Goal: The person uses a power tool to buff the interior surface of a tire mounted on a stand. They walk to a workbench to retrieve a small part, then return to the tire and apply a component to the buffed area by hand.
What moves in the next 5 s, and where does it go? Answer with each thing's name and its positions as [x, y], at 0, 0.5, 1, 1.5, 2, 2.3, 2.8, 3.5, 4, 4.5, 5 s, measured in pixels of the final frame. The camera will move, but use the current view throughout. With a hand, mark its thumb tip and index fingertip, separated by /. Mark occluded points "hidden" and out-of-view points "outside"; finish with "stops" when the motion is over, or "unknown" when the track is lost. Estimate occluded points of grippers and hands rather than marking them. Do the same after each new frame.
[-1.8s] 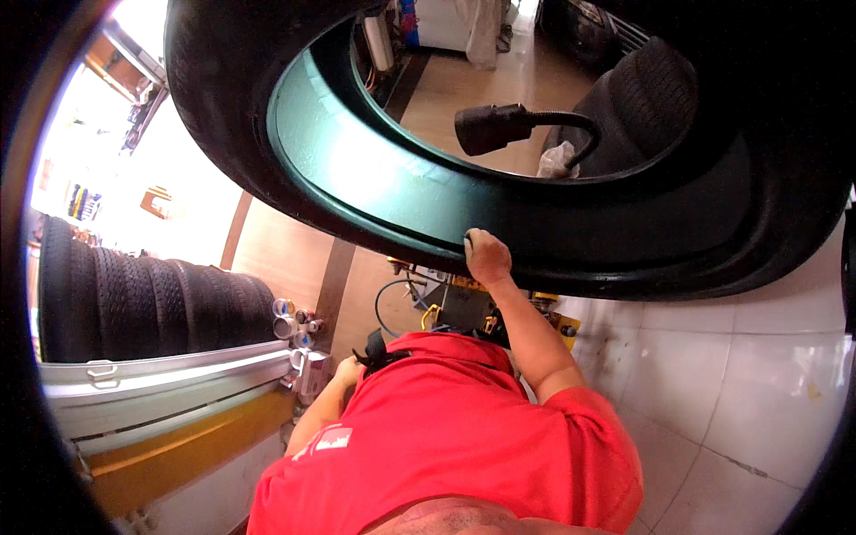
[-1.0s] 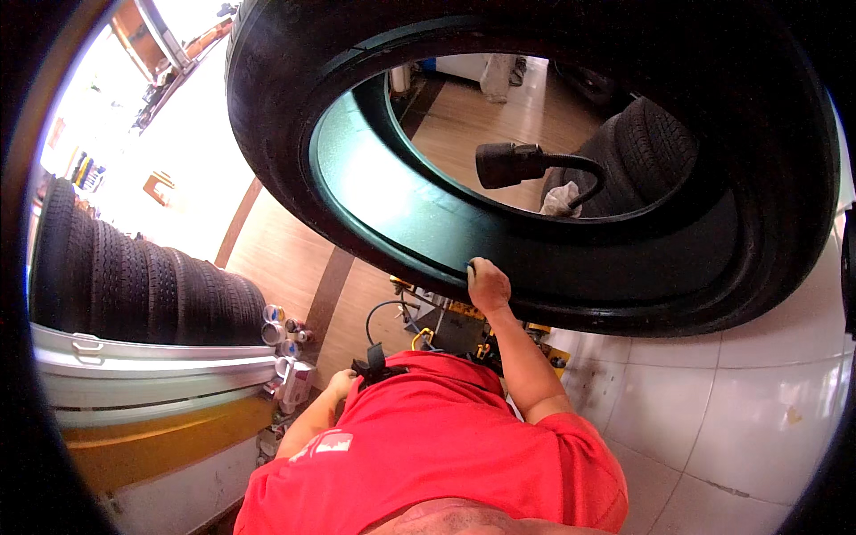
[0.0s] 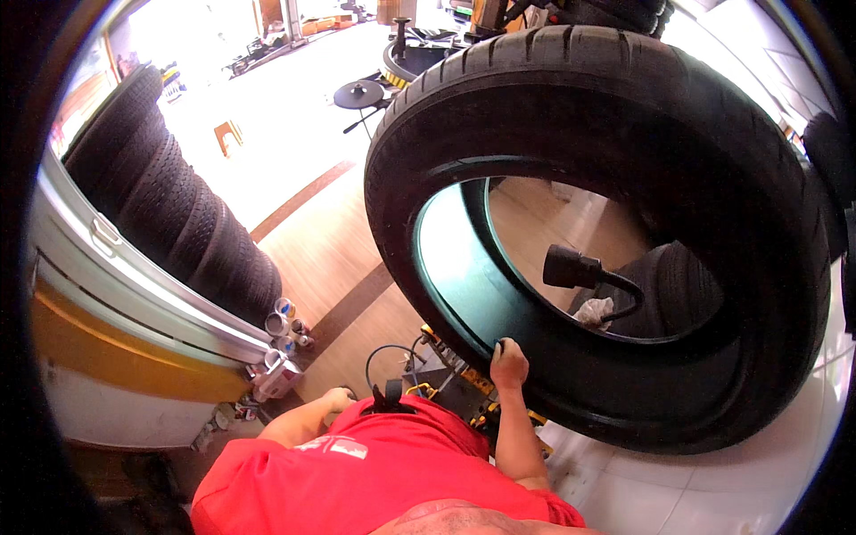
small round blue tire patch: hidden hidden hidden [436, 368] [435, 370] [435, 374] [430, 373] [411, 371] [383, 372] [397, 368] [394, 376]
left hand: [357, 405]/[350, 397] [354, 404]/[349, 397] [371, 355]/[370, 345] [433, 378]/[440, 367] [431, 377]/[434, 372] [431, 378]/[432, 375] [427, 377]/[434, 364] [404, 375]/[411, 366] [376, 375]/[382, 366] [392, 371]/[398, 362] [388, 378]/[394, 369]
right hand: [500, 345]/[504, 343] [500, 345]/[503, 343] [504, 343]/[505, 340] [444, 365]/[444, 359] [443, 364]/[441, 362] [441, 367]/[437, 368] [437, 365]/[434, 366] [457, 337]/[460, 336] [448, 288]/[473, 270] [447, 290]/[466, 280] [447, 292]/[468, 283]

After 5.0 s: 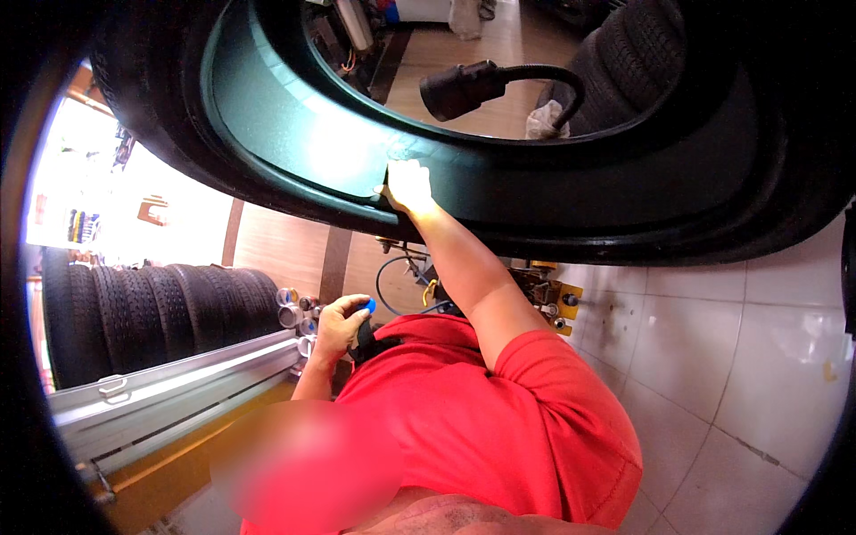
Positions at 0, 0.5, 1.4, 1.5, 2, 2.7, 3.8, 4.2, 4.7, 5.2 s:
small round blue tire patch: [372, 306] [371, 302] [373, 303] [373, 304] [370, 306] [379, 302] [287, 327] [237, 299] [228, 267] [201, 239]
left hand: [367, 312]/[369, 299] [368, 308]/[368, 296] [370, 310]/[370, 297] [370, 310]/[370, 298] [367, 312]/[368, 299] [378, 308]/[379, 295] [288, 329]/[287, 320] [237, 303]/[239, 295] [227, 271]/[230, 267] [199, 240]/[201, 238]
right hand: [379, 191]/[394, 170] [379, 189]/[397, 168] [379, 189]/[396, 172] [379, 188]/[396, 171] [376, 188]/[395, 173] [384, 185]/[401, 170] [433, 174]/[433, 169] [473, 180]/[497, 184] [358, 247]/[370, 256] [265, 170]/[274, 173]

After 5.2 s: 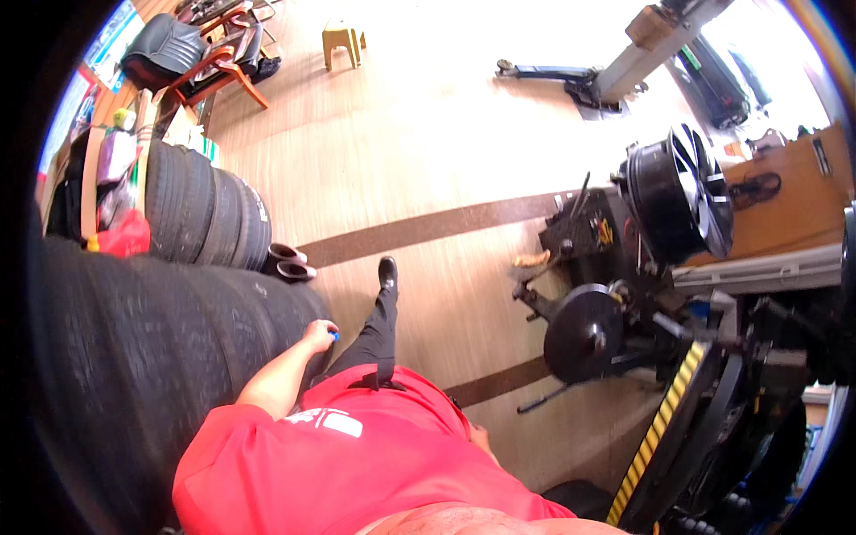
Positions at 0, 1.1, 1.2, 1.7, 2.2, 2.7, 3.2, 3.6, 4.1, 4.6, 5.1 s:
small round blue tire patch: [334, 334] hidden hidden [362, 3] outside outside outside hidden hidden hidden hidden
left hand: [332, 336]/[336, 330] [337, 95]/[341, 94] [340, 88]/[345, 89] [362, 2]/[363, 3] outside outside outside outside outside outside outside
right hand: [468, 422]/[466, 424] [496, 63]/[497, 69] [485, 41]/[487, 47] [465, 23]/[468, 30] outside outside outside outside outside outside outside

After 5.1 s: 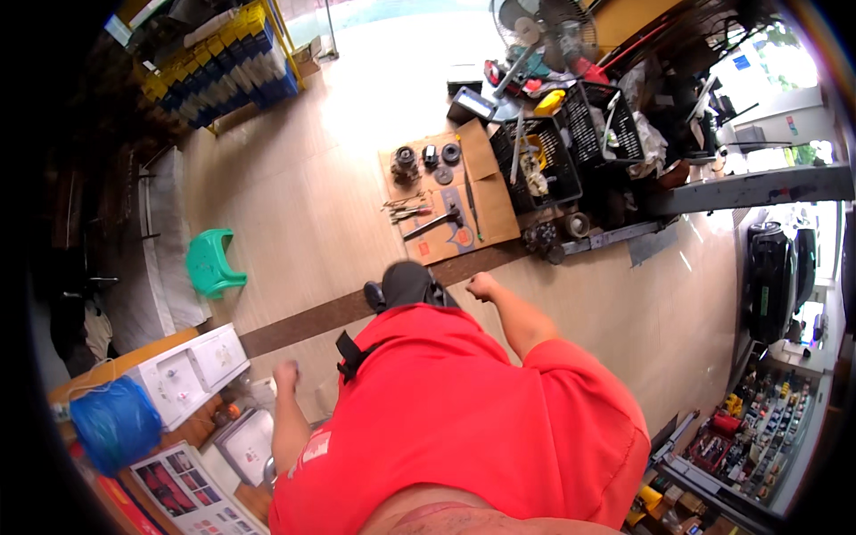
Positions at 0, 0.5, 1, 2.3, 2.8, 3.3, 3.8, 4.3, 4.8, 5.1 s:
small round blue tire patch: hidden [258, 230] [246, 144] [340, 12] [359, 8] [368, 4] stops
left hand: [295, 361]/[299, 362] [254, 228]/[257, 225] [247, 140]/[251, 141] [341, 10]/[341, 14] [359, 5]/[358, 9] [366, 1]/[366, 6] [366, 4]/[365, 7] outside/[372, 1] [371, 3]/[371, 6] [371, 5]/[371, 8]
right hand: [466, 287]/[471, 293] [422, 187]/[427, 196] [410, 120]/[412, 126] [585, 48]/[582, 55] [582, 49]/[575, 57] [581, 49]/[575, 61] [581, 49]/[576, 60] [580, 45]/[576, 57] stops

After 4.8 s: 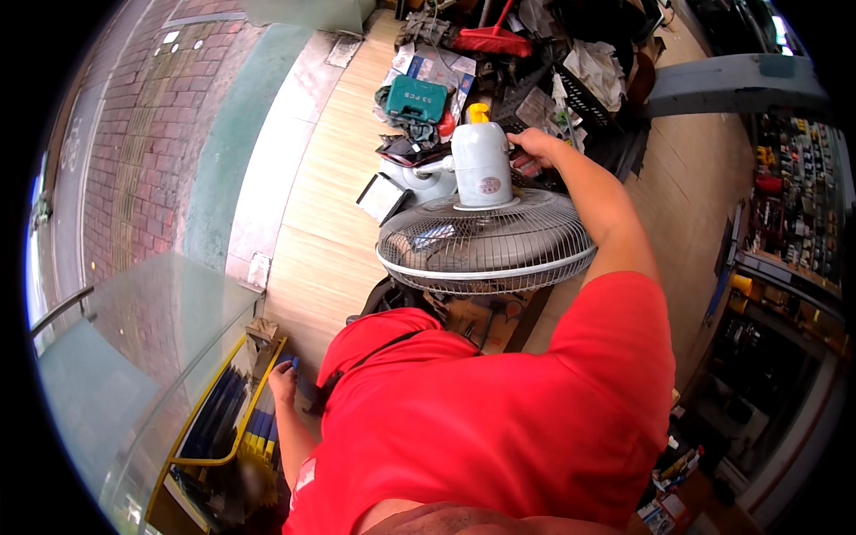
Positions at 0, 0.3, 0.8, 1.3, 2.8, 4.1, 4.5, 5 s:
small round blue tire patch: [294, 364] [297, 364] [298, 367] [296, 365] hidden [607, 402] [617, 362] hidden
left hand: [291, 367]/[292, 361] [295, 368]/[295, 362] [297, 371]/[297, 365] [296, 370]/[296, 364] [369, 358]/[368, 344] [607, 402]/[607, 401] [616, 364]/[615, 361] [645, 369]/[643, 364]
right hand: [507, 136]/[510, 146] [505, 134]/[508, 146] [501, 134]/[505, 148] [509, 111]/[518, 132] [454, 459]/[450, 456] [524, 470]/[517, 468] [559, 449]/[554, 448] [621, 435]/[616, 436]

